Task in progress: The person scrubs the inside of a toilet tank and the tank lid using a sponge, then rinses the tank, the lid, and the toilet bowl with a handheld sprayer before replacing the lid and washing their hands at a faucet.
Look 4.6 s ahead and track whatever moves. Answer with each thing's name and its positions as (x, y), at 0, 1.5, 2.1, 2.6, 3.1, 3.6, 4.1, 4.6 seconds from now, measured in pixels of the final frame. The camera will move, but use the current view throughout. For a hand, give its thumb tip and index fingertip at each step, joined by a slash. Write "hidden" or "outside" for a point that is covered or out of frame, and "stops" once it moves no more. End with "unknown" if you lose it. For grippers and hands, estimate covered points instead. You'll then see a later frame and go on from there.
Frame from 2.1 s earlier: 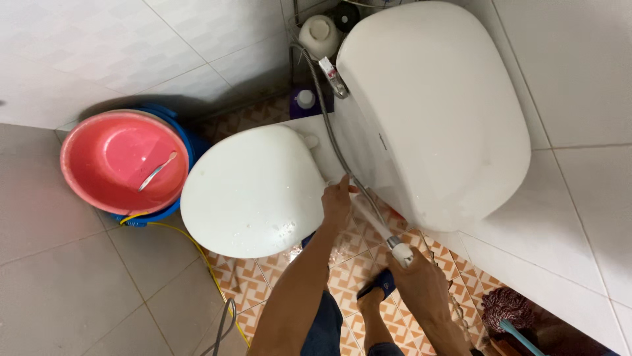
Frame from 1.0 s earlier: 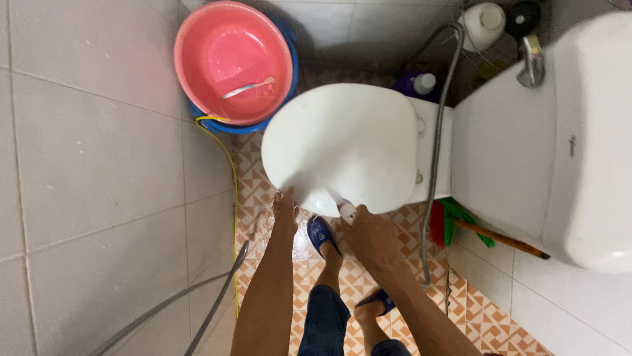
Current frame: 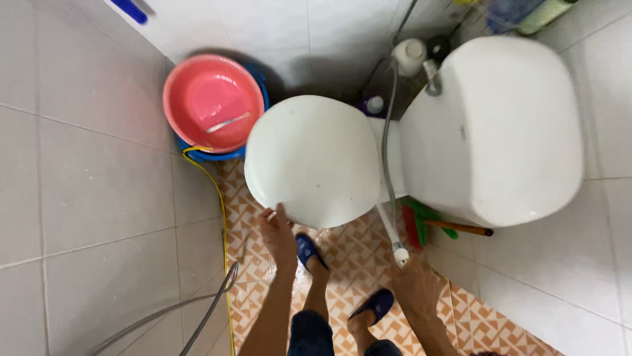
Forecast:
white and chrome handheld bidet sprayer: (400, 255) (388, 310) (310, 269) (396, 224) (360, 262) (335, 264) (319, 266) (335, 249)
white oval toilet seat lid: (313, 161) (414, 146) stops
white toilet seat ring: hidden (308, 161) (308, 161) (308, 161) (308, 161) (308, 161) (308, 161) (378, 137)
left hand: (279, 206)/(275, 210) (363, 248)/(368, 236) (276, 238)/(280, 232) (287, 241)/(288, 233) (304, 248)/(307, 241) (269, 221)/(270, 219) (266, 196)/(266, 199) (389, 193)/(381, 182)
right hand: (388, 262)/(406, 265) (372, 314)/(403, 318) (301, 282)/(318, 284) (391, 231)/(401, 236) (357, 273)/(367, 268) (328, 263)/(343, 263) (308, 272)/(326, 274) (332, 273)/(339, 269)

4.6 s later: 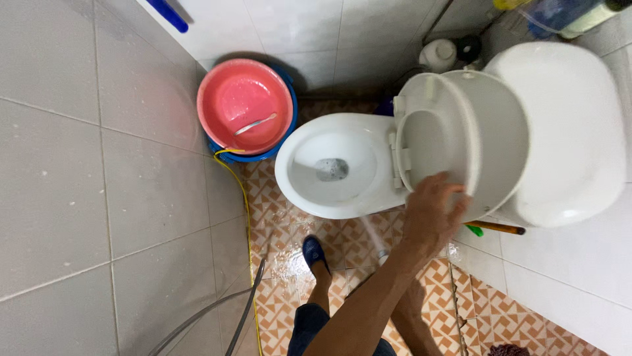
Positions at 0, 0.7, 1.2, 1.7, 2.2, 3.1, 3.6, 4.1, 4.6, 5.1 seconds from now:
white and chrome handheld bidet sprayer: (384, 258) (370, 191) (364, 231) (384, 258) (450, 292) (480, 297) (391, 229) (313, 119) (373, 59) (432, 33)
white toilet seat ring: (436, 143) (456, 160) stops
left hand: (468, 200)/(455, 189) (300, 268)/(288, 260) (306, 266)/(297, 258) (329, 270)/(320, 262) (343, 280)/(332, 268) (394, 275)/(384, 260) (328, 241)/(322, 235) (278, 226)/(276, 222) (288, 208)/(288, 206) (289, 203)/(289, 201)
right hand: (382, 284)/(389, 279) (361, 199)/(381, 203) (363, 247)/(377, 240) (377, 266)/(393, 265) (437, 291)/(448, 301) (471, 299)/(484, 294) (388, 240)/(401, 243) (320, 130)/(325, 130) (384, 70)/(384, 77) (432, 46)/(437, 43)

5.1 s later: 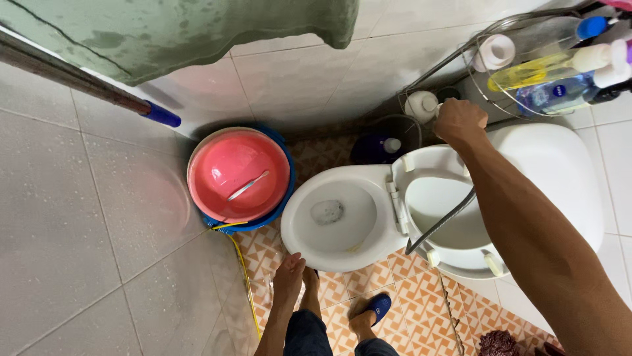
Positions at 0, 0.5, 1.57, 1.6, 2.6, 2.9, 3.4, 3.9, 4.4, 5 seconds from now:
white and chrome handheld bidet sprayer: (440, 110) (519, 150) outside outside outside outside (392, 342) (366, 326) (370, 316) (373, 316)
left hand: (302, 261)/(299, 255) (330, 252)/(328, 246) (386, 303)/(380, 291) (388, 308)/(382, 295) (383, 316)/(385, 318) (367, 300)/(365, 302) outside/(391, 342) (368, 342)/(372, 341) (368, 331)/(375, 329) (373, 332)/(379, 331)
right hand: (442, 123)/(445, 118) (509, 162)/(521, 168) outside outside outside outside (385, 349)/(384, 341) (366, 271)/(351, 278) (338, 263)/(340, 271) (352, 262)/(349, 265)

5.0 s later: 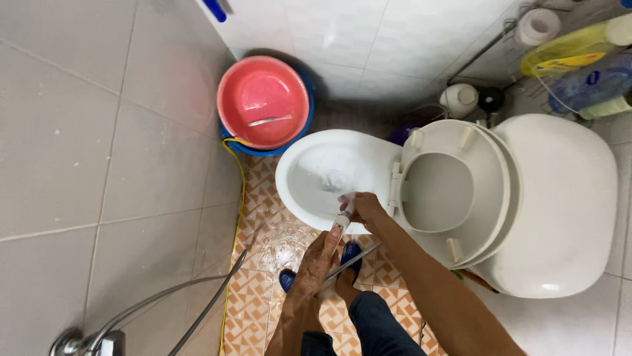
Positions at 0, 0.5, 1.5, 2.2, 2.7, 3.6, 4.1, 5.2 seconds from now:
white and chrome handheld bidet sprayer: (341, 222) (354, 218) (317, 215) (312, 221) (310, 222) (312, 227) (316, 226) (389, 227)
left hand: (334, 228)/(343, 247) (352, 226)/(350, 242) (328, 230)/(323, 227) (324, 232)/(318, 230) (324, 234)/(317, 233) (329, 239)/(322, 235) (331, 239)/(322, 237) (386, 256)/(383, 229)
right hand: (344, 195)/(341, 200) (360, 191)/(354, 191) (456, 134)/(486, 133) (452, 138)/(482, 134) (454, 135)/(485, 133) (455, 134)/(487, 134) (455, 134)/(483, 130) (384, 246)/(392, 234)

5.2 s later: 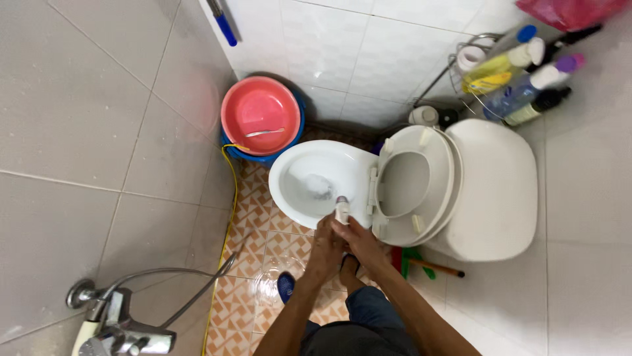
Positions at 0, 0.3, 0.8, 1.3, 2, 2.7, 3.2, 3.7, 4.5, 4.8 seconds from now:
white and chrome handheld bidet sprayer: (342, 211) (399, 232) (433, 286) (452, 307) (460, 314) (466, 301) (462, 264) (446, 76) (451, 110) (461, 123)
white oval toilet seat lid: (415, 185) (415, 185) (415, 185) (415, 185) (415, 185) (455, 190) (324, 187) (348, 168) stops
left hand: (339, 233)/(337, 213) (373, 270)/(371, 235) (266, 281)/(256, 271) (279, 297)/(272, 286) (370, 296)/(367, 284) (462, 222)/(433, 183) (282, 208)/(264, 206) (295, 209)/(286, 205) (293, 233)/(274, 226) (301, 237)/(277, 230)
right hand: (336, 223)/(346, 219) (390, 240)/(390, 242) (425, 293)/(423, 291) (442, 317)/(442, 310) (451, 323)/(448, 316) (455, 305)/(454, 306) (451, 263)/(455, 263) (428, 89)/(452, 77) (446, 115)/(452, 101) (464, 130)/(469, 115)

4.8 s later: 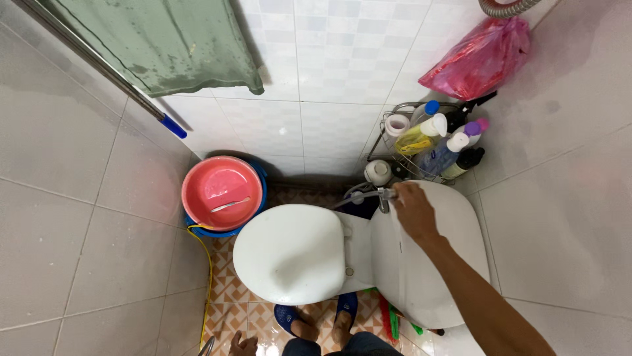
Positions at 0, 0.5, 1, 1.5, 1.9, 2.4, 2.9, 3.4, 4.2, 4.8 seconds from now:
white and chrome handheld bidet sprayer: (390, 194) (411, 170) (406, 175) hidden hidden hidden hidden hidden hidden hidden
left hand: (258, 323)/(235, 317) (275, 319)/(256, 310) (269, 316)/(264, 307) (223, 354)/(229, 352) outside outside outside outside outside outside
right hand: (393, 201)/(396, 186) (417, 176)/(415, 160) (405, 186)/(410, 166) (249, 327)/(247, 308) outside outside outside outside outside outside

